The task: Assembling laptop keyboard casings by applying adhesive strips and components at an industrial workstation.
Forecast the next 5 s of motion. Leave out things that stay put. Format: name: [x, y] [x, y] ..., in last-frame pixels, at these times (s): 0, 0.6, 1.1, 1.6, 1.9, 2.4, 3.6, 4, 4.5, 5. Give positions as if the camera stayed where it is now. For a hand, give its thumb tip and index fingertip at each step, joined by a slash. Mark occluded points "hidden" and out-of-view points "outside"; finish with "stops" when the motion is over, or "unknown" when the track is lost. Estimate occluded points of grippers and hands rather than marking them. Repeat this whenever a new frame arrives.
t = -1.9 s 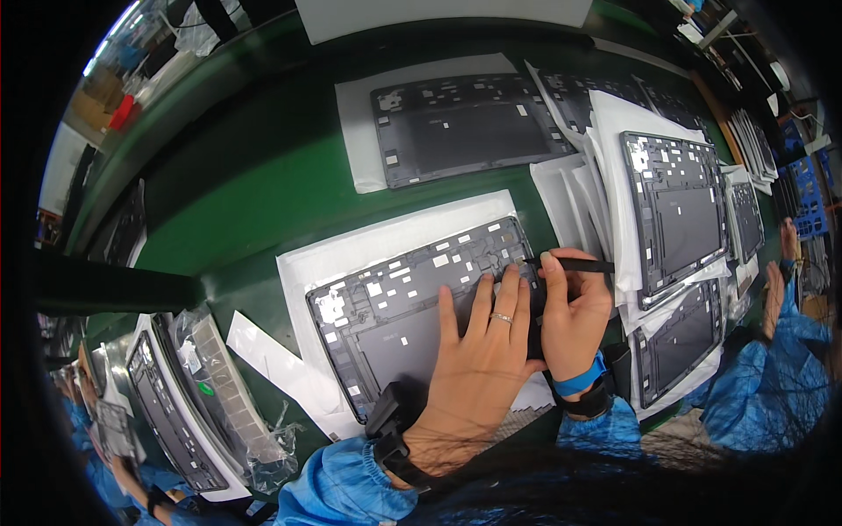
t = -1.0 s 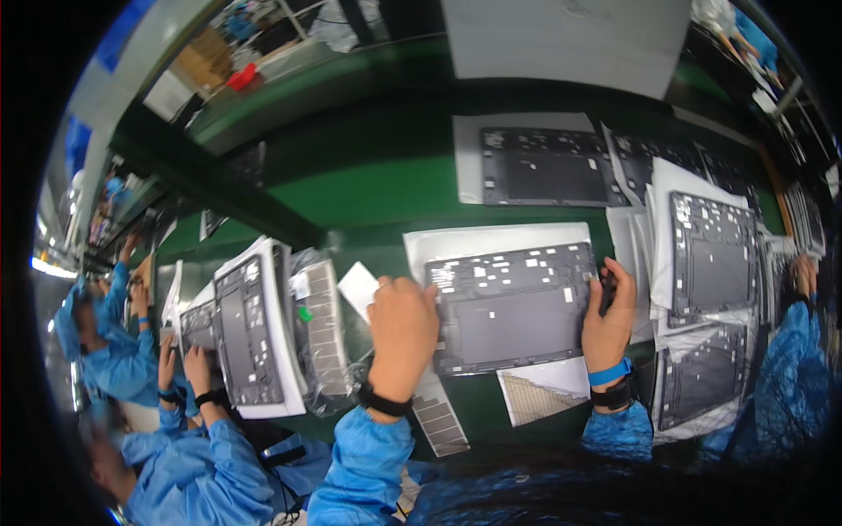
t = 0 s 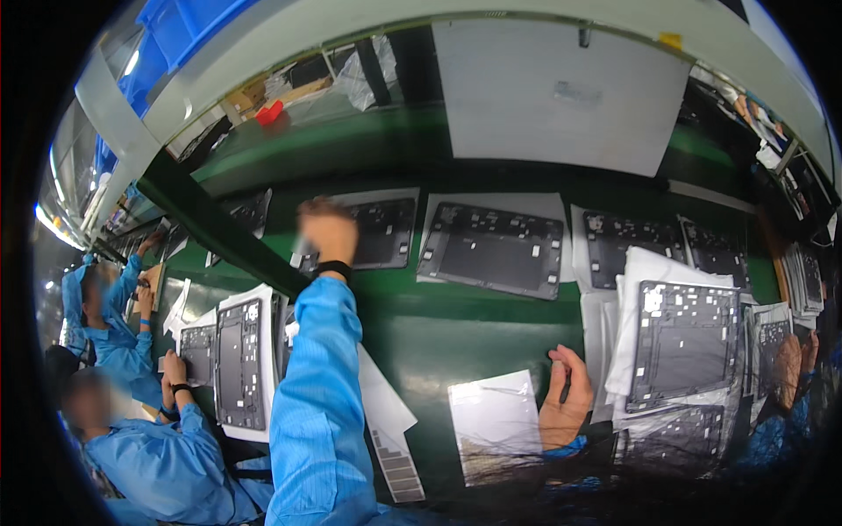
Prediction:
black tweezers: [566, 381] [554, 398] [561, 449] [560, 424] [530, 432] [519, 445] [486, 310] [485, 311] [484, 311] [416, 426]
dark casing on white liner: [362, 234] [294, 237] stops
dark casing on white liner: [493, 249] [492, 248] [488, 246] [466, 315] [486, 331] [487, 341] [477, 357] [474, 356] [472, 360] [467, 353]
left hand: [336, 206]/[325, 205] [441, 232]/[435, 230] [432, 244]/[427, 247] [400, 345]/[396, 334] [425, 356]/[411, 322] [466, 471]/[467, 396] [457, 396]/[437, 334] [457, 396]/[442, 333] [451, 391]/[445, 328] [396, 463]/[386, 382]
right hand: [555, 368]/[560, 351] [528, 410]/[533, 386] [550, 445]/[543, 422] [550, 428]/[546, 409] [513, 438]/[512, 424] [499, 446]/[503, 441] [467, 307]/[473, 309] [466, 308]/[471, 310] [466, 310]/[472, 312] [404, 445]/[407, 431]

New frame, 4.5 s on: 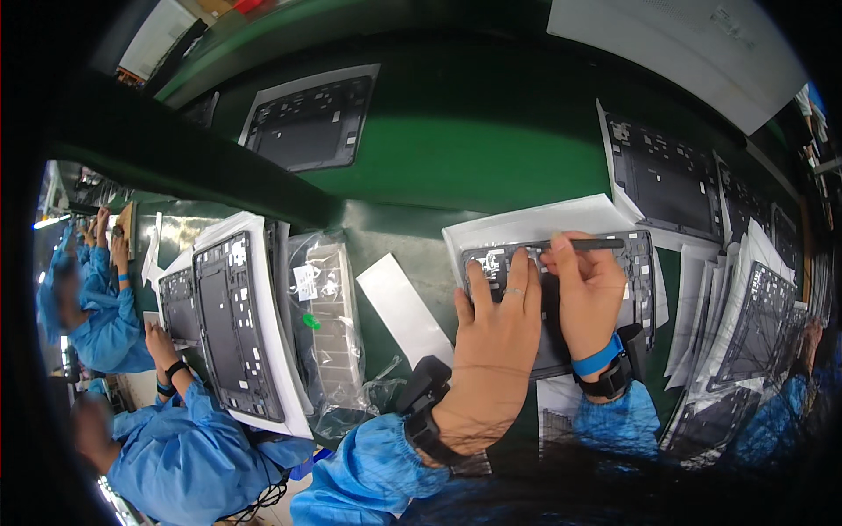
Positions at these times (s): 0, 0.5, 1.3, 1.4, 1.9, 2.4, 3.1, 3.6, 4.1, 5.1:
black tweezers: [579, 245] [484, 394] [473, 394] [478, 396] [665, 243] [658, 249] [656, 246] [655, 248] [658, 285] [646, 227]
dark casing on white liner: [555, 305] [551, 297] [551, 297] [551, 297] [535, 298] [533, 287] [535, 288] [535, 289] [562, 293] [558, 202]
dark casing on white liner: [663, 178] [663, 178] [663, 178] [663, 178] [663, 178] [663, 178] [663, 178] [663, 178] [663, 178] [466, 60]
left hand: [521, 341]/[525, 261] [451, 429]/[444, 338] [455, 428]/[453, 341] [457, 429]/[453, 341] [603, 357]/[605, 277] [605, 333]/[606, 262] [598, 305]/[609, 260] [603, 304]/[613, 261] [560, 193]/[540, 174] [394, 77]/[375, 62]
right hand: [558, 240]/[558, 240] [469, 418]/[472, 400] [470, 415]/[473, 402] [474, 418]/[476, 405] [653, 237]/[646, 234] [640, 243]/[639, 241] [641, 243]/[640, 241] [642, 244]/[640, 242] [651, 275]/[659, 262] [650, 225]/[658, 214]

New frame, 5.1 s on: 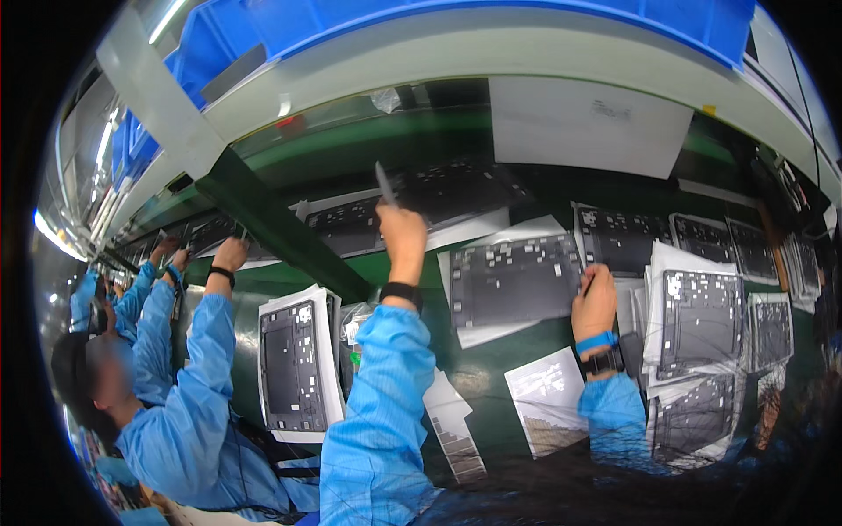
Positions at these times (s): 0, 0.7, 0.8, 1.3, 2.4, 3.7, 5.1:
black tweezers: [584, 283] [614, 275] [594, 313] [567, 407] [566, 405] [511, 282] [479, 434]
dark casing on white liner: [516, 280] [445, 213] stops
dark casing on white liner: [450, 192] [502, 298] [501, 297] [502, 304] [502, 304] [511, 329] [509, 334]
left hand: [405, 210]/[392, 199] [435, 303]/[427, 289] [443, 311]/[428, 292] [531, 451]/[527, 395] [530, 451]/[529, 393] [475, 354]/[479, 315] [446, 438]/[455, 376]
right hand: [588, 281]/[590, 271] [594, 270]/[589, 255] [571, 315]/[566, 299] [550, 411]/[551, 406] [553, 409]/[554, 407] [493, 288]/[496, 286] [470, 450]/[473, 444]

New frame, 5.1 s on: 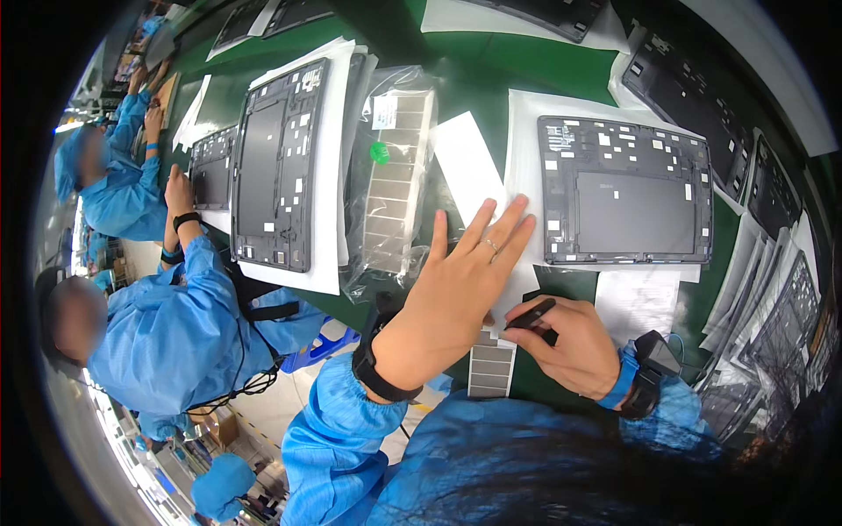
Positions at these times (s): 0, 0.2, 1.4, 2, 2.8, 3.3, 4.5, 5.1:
black tweezers: [529, 316] [518, 316] [721, 193] [721, 195] [703, 233] [690, 237] hidden [630, 357]
dark casing on white liner: [625, 192] [625, 192] [611, 173] [613, 176] [613, 184] [611, 179] hidden [562, 26]
dark casing on white liner: [688, 108] [688, 108] [688, 108] [688, 108] [688, 108] [646, 46] [640, 54] [620, 189]
left hand: [477, 301]/[527, 218] [481, 303]/[531, 218] [656, 254]/[677, 188] [658, 254]/[681, 190] [549, 38]/[522, 37] [522, 20]/[503, 18] [482, 70]/[482, 49] [529, 230]/[521, 174]
right hand: [510, 337]/[514, 325] [505, 336]/[509, 327] [708, 180]/[706, 181] [708, 181]/[706, 183] [688, 222]/[705, 213] [678, 226]/[695, 211] [614, 195]/[626, 166] [613, 359]/[618, 336]

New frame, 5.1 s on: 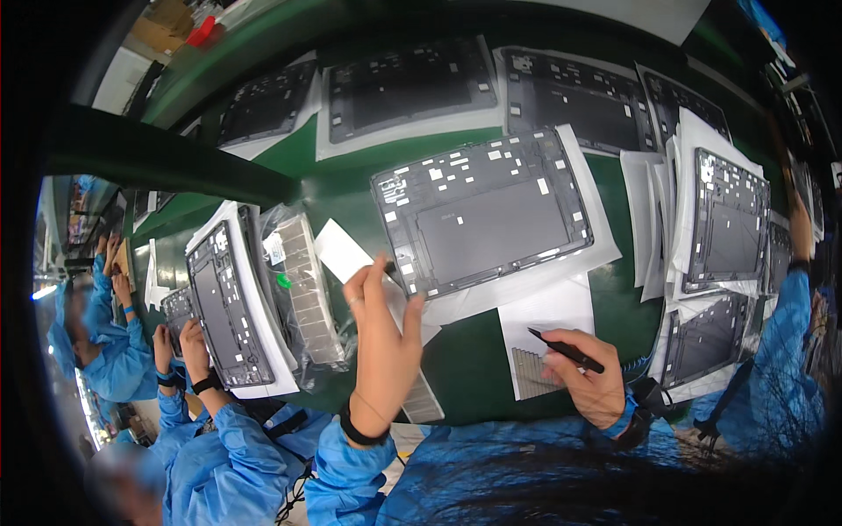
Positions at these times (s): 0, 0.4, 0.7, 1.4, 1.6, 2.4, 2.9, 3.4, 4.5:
black tweezers: [567, 350] [561, 351] [560, 347] [489, 153] [481, 157] [481, 161] [421, 328] [413, 333] [591, 170]
left hand: [411, 295]/[383, 255] [514, 387]/[507, 308] unknown
right hand: [551, 360]/[546, 337] [541, 355]/[540, 346] [541, 352]/[541, 344] [458, 159]/[461, 159] [452, 163]/[455, 163] [456, 164]/[459, 168] [414, 348]/[412, 330] [408, 350]/[408, 339] [570, 164]/[574, 164]

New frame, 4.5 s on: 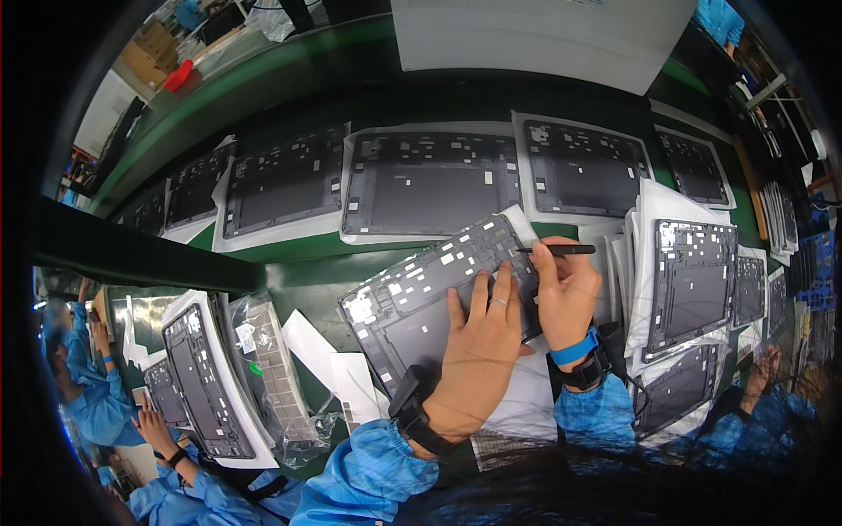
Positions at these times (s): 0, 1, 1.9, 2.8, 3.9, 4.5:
black tweezers: [559, 250] [552, 250] hidden [517, 139] [520, 412] [511, 425]
dark casing on white liner: [441, 302] [439, 304] [437, 303] [416, 167] [320, 179] [320, 179]
dark casing on white liner: [432, 183] [432, 183] [384, 174] [321, 101] [471, 307] [471, 307]
left hand: [525, 348]/[509, 282] [534, 307]/[519, 254] [313, 204]/[296, 199] [237, 183]/[257, 158] [448, 428]/[430, 380] [473, 458]/[460, 401]
right hand: [538, 247]/[542, 245] [541, 246]/[543, 246] [523, 270]/[524, 251] [514, 161]/[521, 147] [518, 419]/[509, 406] [500, 431]/[502, 420]

